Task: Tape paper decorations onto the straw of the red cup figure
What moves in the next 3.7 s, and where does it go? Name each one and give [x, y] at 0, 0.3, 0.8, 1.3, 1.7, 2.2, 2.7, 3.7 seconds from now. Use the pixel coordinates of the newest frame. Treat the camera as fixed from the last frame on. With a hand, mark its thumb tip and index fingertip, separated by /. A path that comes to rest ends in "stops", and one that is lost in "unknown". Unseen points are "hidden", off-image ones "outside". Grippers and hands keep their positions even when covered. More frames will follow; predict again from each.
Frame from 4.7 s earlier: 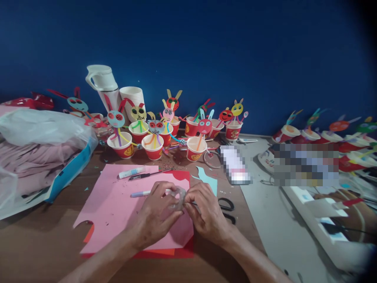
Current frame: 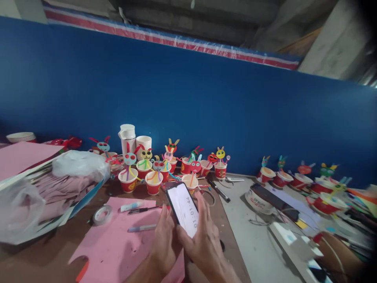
black smartphone with lit timer screen: [184, 210] [176, 218] [175, 219] [179, 230] [178, 229] [174, 222] [168, 214] [168, 214]
left hand: [173, 208]/[183, 198] [162, 201]/[179, 199] [161, 198]/[182, 200] [166, 202]/[184, 208] [166, 203]/[184, 209] [162, 200]/[181, 201] [153, 197]/[170, 196] [152, 197]/[171, 197]
right hand: [184, 224]/[198, 195] [185, 221]/[193, 193] [197, 207]/[192, 205] [197, 209]/[193, 215] [195, 211]/[189, 213] [193, 214]/[184, 211] [189, 217]/[176, 219] [180, 234]/[174, 217]

